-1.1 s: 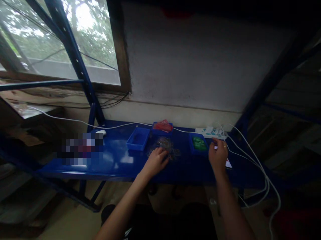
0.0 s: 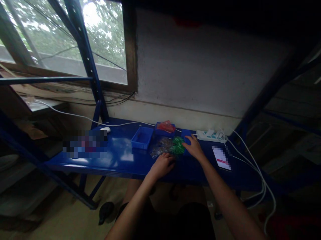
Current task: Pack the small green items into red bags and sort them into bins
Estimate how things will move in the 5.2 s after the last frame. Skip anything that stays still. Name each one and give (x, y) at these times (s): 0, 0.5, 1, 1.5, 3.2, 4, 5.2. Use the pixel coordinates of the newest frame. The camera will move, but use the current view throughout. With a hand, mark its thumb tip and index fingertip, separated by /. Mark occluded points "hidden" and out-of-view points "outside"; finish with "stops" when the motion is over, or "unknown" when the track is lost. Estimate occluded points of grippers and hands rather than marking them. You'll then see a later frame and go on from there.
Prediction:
blue plastic bin: (185, 141) (180, 143) (190, 130) (201, 140) (196, 142) (192, 142) (192, 142)
blue plastic bin: (165, 129) (165, 129) (165, 129) (165, 129) (165, 129) (165, 129) (172, 130)
bunch of red bags: (166, 126) (166, 126) (166, 126) (166, 126) (166, 126) (166, 126) (171, 137)
right hand: (183, 142)/(184, 136) (175, 153)/(169, 150) (188, 138)/(184, 134) (209, 141)/(209, 138) (205, 142)/(202, 140) (184, 132)/(180, 131) (181, 134)/(184, 133)

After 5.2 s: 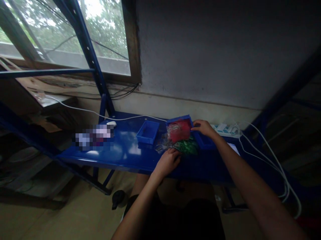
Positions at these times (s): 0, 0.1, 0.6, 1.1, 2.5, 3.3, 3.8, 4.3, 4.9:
blue plastic bin: (179, 124) (179, 124) (178, 135) (175, 137) (180, 115) (178, 123) stops
bunch of red bags: (179, 131) (180, 132) (176, 138) stops
red zip bag with small parts: hidden hidden hidden hidden hidden hidden (181, 137) (183, 157) (181, 161)
left hand: (180, 157)/(183, 155) (179, 156)/(182, 154) (181, 155)/(183, 154) (182, 161)/(178, 166) (181, 161)/(179, 165) (181, 162)/(178, 167) (181, 162)/(178, 166) (182, 156)/(181, 161) (180, 154)/(177, 161)
right hand: (190, 128)/(193, 127) (191, 129)/(193, 128) (195, 135)/(192, 137) (192, 140)/(190, 142) (191, 120)/(192, 121) (186, 122)/(185, 121) (188, 133)/(185, 133) (188, 154)/(185, 153) (184, 158)/(180, 155)

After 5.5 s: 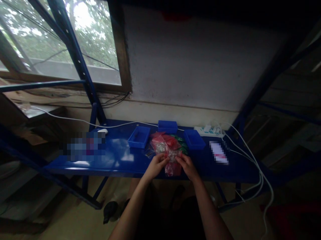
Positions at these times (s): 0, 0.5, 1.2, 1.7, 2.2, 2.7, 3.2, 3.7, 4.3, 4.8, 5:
red zip bag with small parts: (173, 163) (174, 164) (174, 161) (172, 155) (173, 152) (171, 151) (171, 152) (172, 153) (171, 152) (175, 155) (176, 156)
left hand: (171, 157)/(169, 159) (170, 156)/(165, 162) (169, 156)/(168, 158) (166, 154)/(167, 163) (170, 155)/(169, 161) (170, 159)/(170, 158) (171, 156)/(168, 161) (170, 156)/(167, 161) (171, 158)/(172, 161) (172, 161)/(175, 159) (171, 158)/(170, 151)
right hand: (176, 156)/(173, 155) (175, 155)/(176, 160) (177, 157)/(176, 157) (182, 159)/(176, 155) (178, 157)/(177, 155) (177, 159)/(177, 154) (177, 158)/(178, 154) (178, 157)/(178, 155) (177, 157)/(176, 154) (176, 160)/(173, 156) (177, 159)/(174, 156)

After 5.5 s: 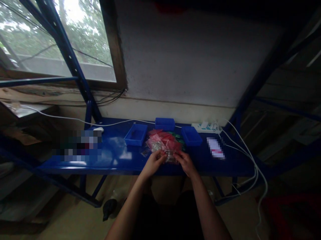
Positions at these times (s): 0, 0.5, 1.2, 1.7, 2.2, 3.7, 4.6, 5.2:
red zip bag with small parts: (172, 153) (171, 152) (175, 158) (173, 158) (171, 153) (194, 137) stops
red zip bag with small parts: (155, 144) (155, 144) (155, 144) (155, 144) (155, 144) (153, 145) (167, 151) (168, 151)
left hand: (168, 155)/(165, 159) (168, 154)/(165, 159) (166, 156)/(169, 155) (167, 155)/(168, 153) (167, 156)/(166, 155) (161, 159)/(166, 160) (163, 154)/(162, 146) (164, 154)/(160, 160)
right hand: (173, 154)/(171, 152) (173, 154)/(171, 153) (180, 154)/(175, 154) (176, 155)/(173, 154) (173, 156)/(173, 153) (161, 142)/(162, 144) (170, 154)/(172, 149) (172, 152)/(171, 151)

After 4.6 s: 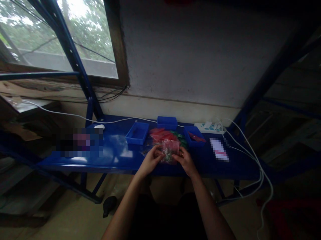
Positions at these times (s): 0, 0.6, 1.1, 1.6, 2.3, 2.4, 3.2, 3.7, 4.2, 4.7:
left hand: (165, 155)/(164, 146) (166, 155)/(161, 160) (166, 154)/(164, 160) (165, 156)/(163, 158) stops
right hand: (173, 155)/(174, 149) (174, 152)/(173, 151) (171, 157)/(172, 150) (171, 157)/(171, 150) (170, 157)/(171, 150) (171, 156)/(170, 150) (174, 151)/(172, 153) (174, 151)/(173, 155) stops

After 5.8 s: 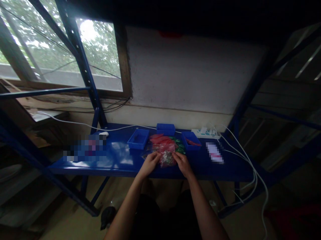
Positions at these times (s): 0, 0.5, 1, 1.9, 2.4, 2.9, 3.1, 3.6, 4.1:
red zip bag with small parts: (167, 156) (167, 156) (168, 156) (169, 155) (171, 154) (170, 151) (170, 151) (173, 150) (171, 162)
right hand: (172, 153)/(171, 158) (172, 154)/(171, 156) (173, 152)/(172, 157) (175, 151)/(173, 153) (177, 151)/(175, 152) (174, 153)/(173, 153) (173, 153)/(173, 155) (182, 152)/(177, 151) (172, 158)/(175, 159)

